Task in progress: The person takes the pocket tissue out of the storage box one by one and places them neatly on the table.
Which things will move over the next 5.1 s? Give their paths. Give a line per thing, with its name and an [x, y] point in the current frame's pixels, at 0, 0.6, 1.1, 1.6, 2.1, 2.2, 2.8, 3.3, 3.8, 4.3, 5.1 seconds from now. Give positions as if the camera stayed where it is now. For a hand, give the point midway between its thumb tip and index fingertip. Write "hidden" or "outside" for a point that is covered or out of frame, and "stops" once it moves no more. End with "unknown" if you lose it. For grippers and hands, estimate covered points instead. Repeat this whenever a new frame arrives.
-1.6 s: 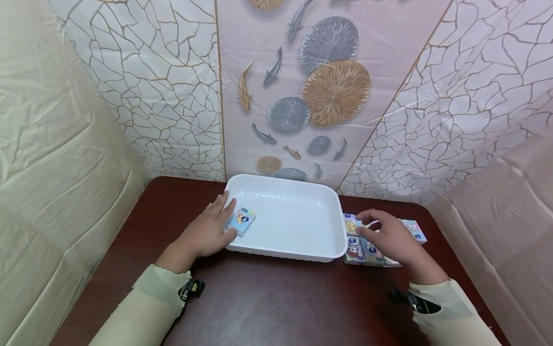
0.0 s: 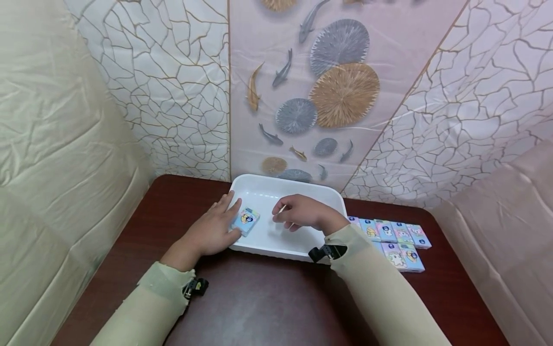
light blue pocket tissue pack: [246, 221] [246, 221] [246, 222] [246, 223] [246, 223] [246, 223] [253, 217] [273, 215] [298, 226] [334, 236] [403, 247]
right hand: [279, 217] [267, 216] [261, 214] [254, 214] [252, 216] [252, 217] [260, 210] [280, 210] [306, 219] [340, 227] [409, 239]

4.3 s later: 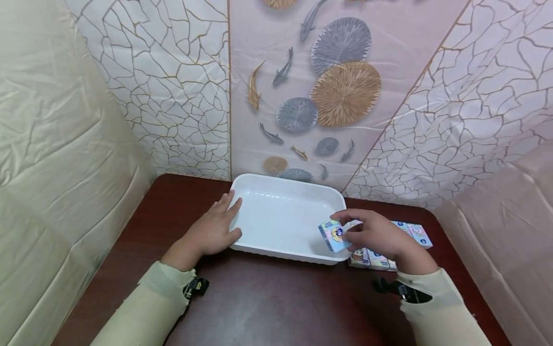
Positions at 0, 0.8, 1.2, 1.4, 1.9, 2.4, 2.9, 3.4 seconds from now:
light blue pocket tissue pack: [334, 235] [405, 247] [424, 254] [430, 256] [434, 259] [432, 263] stops
right hand: [341, 227] [411, 239] [429, 243] [434, 246] [436, 250] [434, 254] [438, 253] [441, 253]

